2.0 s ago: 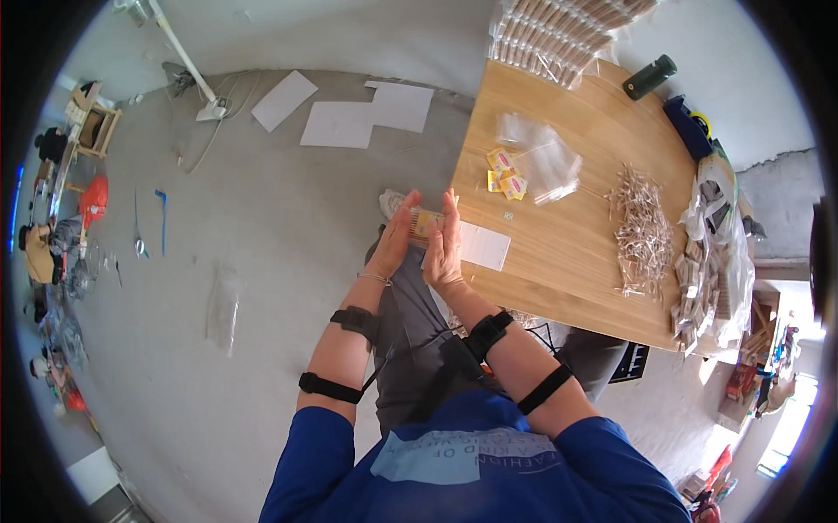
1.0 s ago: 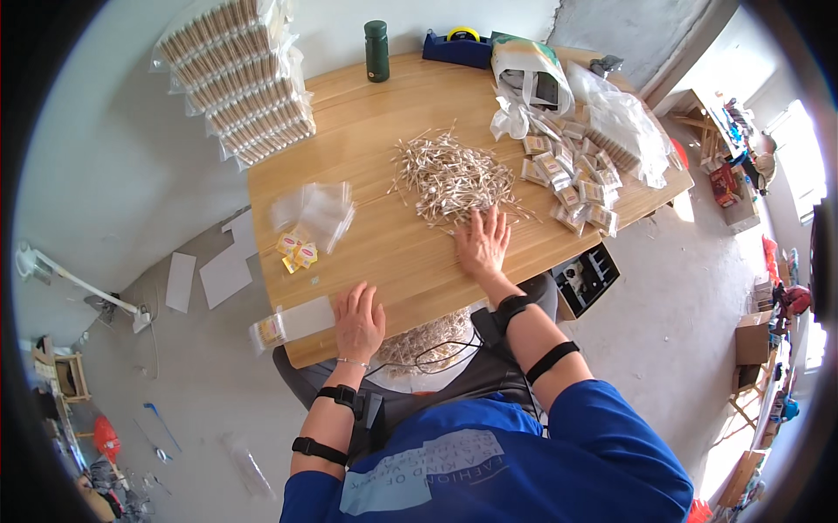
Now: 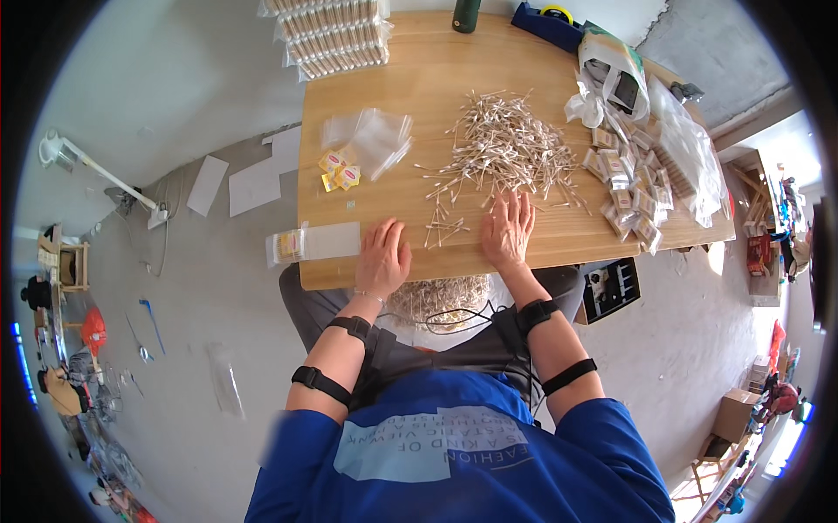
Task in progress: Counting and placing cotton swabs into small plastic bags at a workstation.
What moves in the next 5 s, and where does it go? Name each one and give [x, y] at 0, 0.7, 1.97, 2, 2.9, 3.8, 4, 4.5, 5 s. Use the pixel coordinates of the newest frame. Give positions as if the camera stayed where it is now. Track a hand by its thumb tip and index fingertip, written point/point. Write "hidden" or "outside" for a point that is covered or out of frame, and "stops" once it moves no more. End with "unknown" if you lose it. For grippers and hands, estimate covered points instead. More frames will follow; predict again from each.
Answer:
wooden cotton swab: hidden hidden hidden hidden hidden hidden [409, 231] [393, 225] [350, 235]
small bunch of cotton swabs: [443, 228] [425, 236] hidden hidden hidden hidden hidden hidden hidden
left hand: [404, 246]/[401, 223] [399, 244]/[400, 214] [392, 241]/[394, 223] [390, 241]/[391, 220] [363, 229]/[360, 210] [382, 235]/[382, 216] [395, 233]/[391, 225] [384, 227]/[381, 225] [342, 237]/[337, 232]
right hand: [485, 215]/[498, 190] [456, 233]/[454, 214] [452, 242]/[449, 219] [452, 241]/[449, 218] [408, 244]/[405, 237] [437, 240]/[438, 226] stops

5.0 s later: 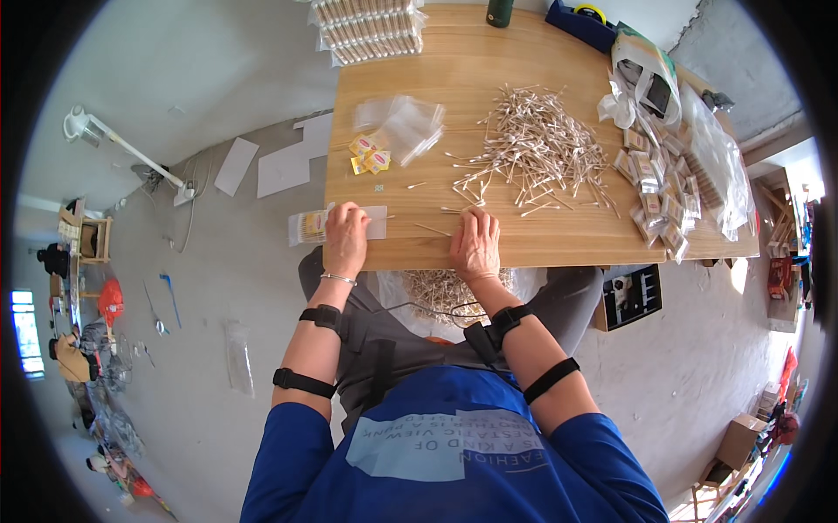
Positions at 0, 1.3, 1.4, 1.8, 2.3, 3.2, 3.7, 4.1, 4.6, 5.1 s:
wooden cotton swab: hidden hidden hidden [447, 214] [440, 220] [439, 229] [445, 227] [454, 227] [431, 252] [416, 247]
left hand: [368, 221]/[363, 215] [444, 239]/[440, 232] [447, 237]/[442, 231] [434, 222]/[429, 206] [424, 212]/[429, 211] [425, 218]/[432, 220] [439, 219]/[444, 216] [427, 222]/[433, 228] [424, 254]/[426, 236] [401, 232]/[404, 234]
right hand: [458, 229]/[462, 214] [463, 221]/[468, 214] [463, 218]/[468, 214] [465, 221]/[469, 218] [447, 233]/[451, 225] [448, 233]/[450, 236] [439, 242]/[444, 239] [454, 233]/[443, 238] [439, 252]/[433, 265] [433, 255]/[423, 254]

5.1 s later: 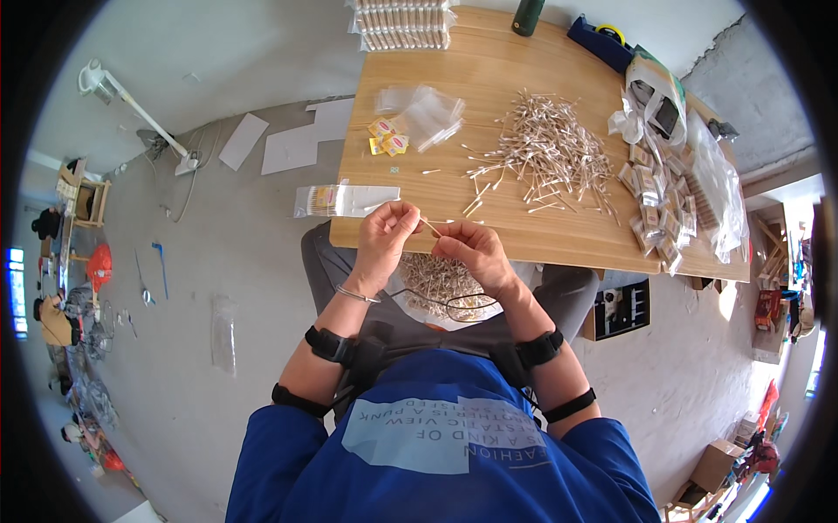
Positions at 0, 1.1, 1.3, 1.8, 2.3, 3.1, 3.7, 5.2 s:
wooden cotton swab: [429, 226] [426, 257] [403, 244] [371, 197] [379, 189] stops
left hand: [415, 211]/[417, 214] [416, 258]/[415, 251] [398, 247]/[397, 243] [373, 208]/[373, 202] [459, 192]/[466, 169] [446, 228]/[450, 212] [452, 200]/[451, 190] [462, 194]/[471, 181]
right hand: [443, 237]/[433, 236] [433, 267]/[434, 263] [435, 258]/[435, 246] [465, 231]/[469, 208] [509, 218]/[517, 207] [503, 221]/[504, 198] [507, 220]/[513, 198] [509, 219]/[515, 202]

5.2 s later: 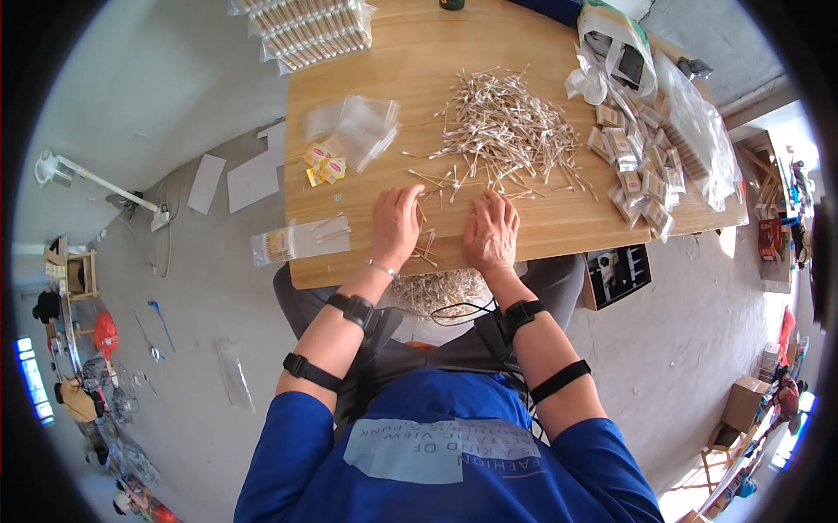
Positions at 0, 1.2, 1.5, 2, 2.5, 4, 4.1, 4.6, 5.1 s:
wooden cotton swab: hidden [439, 196] [426, 199] [360, 228] [336, 235] stops
small bunch of cotton swabs: [426, 248] [426, 248] [426, 248] [426, 248] [426, 248] [426, 248] [426, 248] [421, 238] [445, 228]
left hand: [415, 204]/[422, 188] [429, 202]/[426, 199] [416, 197]/[413, 200] [351, 234]/[347, 234] [321, 242]/[314, 230] [407, 212]/[409, 199] [405, 214]/[407, 201] [421, 251]/[399, 210] [440, 215]/[431, 187]

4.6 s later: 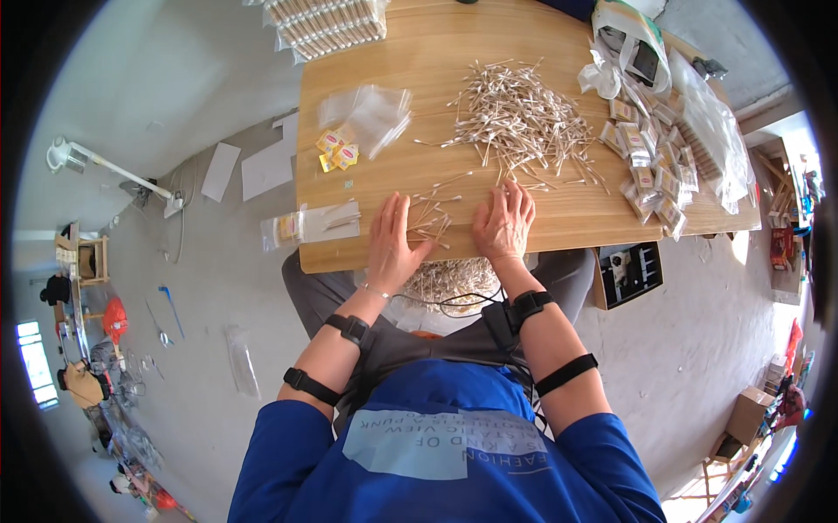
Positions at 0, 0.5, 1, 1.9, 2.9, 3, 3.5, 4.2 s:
wooden cotton swab: [453, 179] [452, 178] [423, 177] [416, 195] [432, 221] stops
small bunch of cotton swabs: [431, 226] [455, 217] [447, 217] [442, 223] hidden hidden hidden hidden
left hand: [431, 240]/[409, 198] [450, 204]/[442, 176] [418, 185]/[411, 187] [409, 204]/[410, 198] [423, 227]/[422, 220] [429, 237]/[429, 229] [432, 228]/[429, 215] [427, 219]/[429, 220]
right hand: [482, 207]/[494, 189] [484, 204]/[492, 190] [482, 208]/[484, 180] [459, 217]/[449, 191] [465, 257]/[455, 246] [457, 247]/[455, 230] [441, 236]/[445, 235] [437, 236]/[441, 233]

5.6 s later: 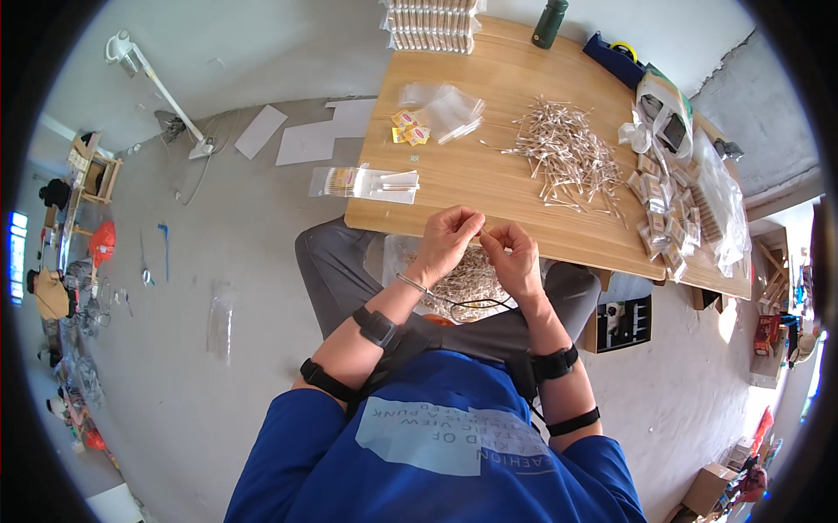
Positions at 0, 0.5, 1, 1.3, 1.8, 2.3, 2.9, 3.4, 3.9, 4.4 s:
wooden cotton swab: [479, 233] [490, 230] [490, 227] [488, 228] [494, 221] [495, 225] [493, 227] [480, 222] [470, 240] [433, 227]
left hand: [480, 217]/[480, 225] [487, 224]/[487, 223] [484, 213]/[492, 215] [483, 211]/[491, 215] [487, 220]/[493, 209] [490, 223]/[495, 222] [486, 217]/[493, 212] [460, 197]/[462, 199] [457, 220]/[458, 226] [421, 234]/[420, 230]
right hand: [484, 235]/[486, 237] [492, 235]/[489, 243] [496, 235]/[486, 247] [497, 234]/[488, 242] [502, 230]/[491, 244] [498, 233]/[488, 244] [502, 236]/[486, 249] [507, 233]/[493, 224] [484, 241]/[482, 247] [468, 242]/[472, 240]

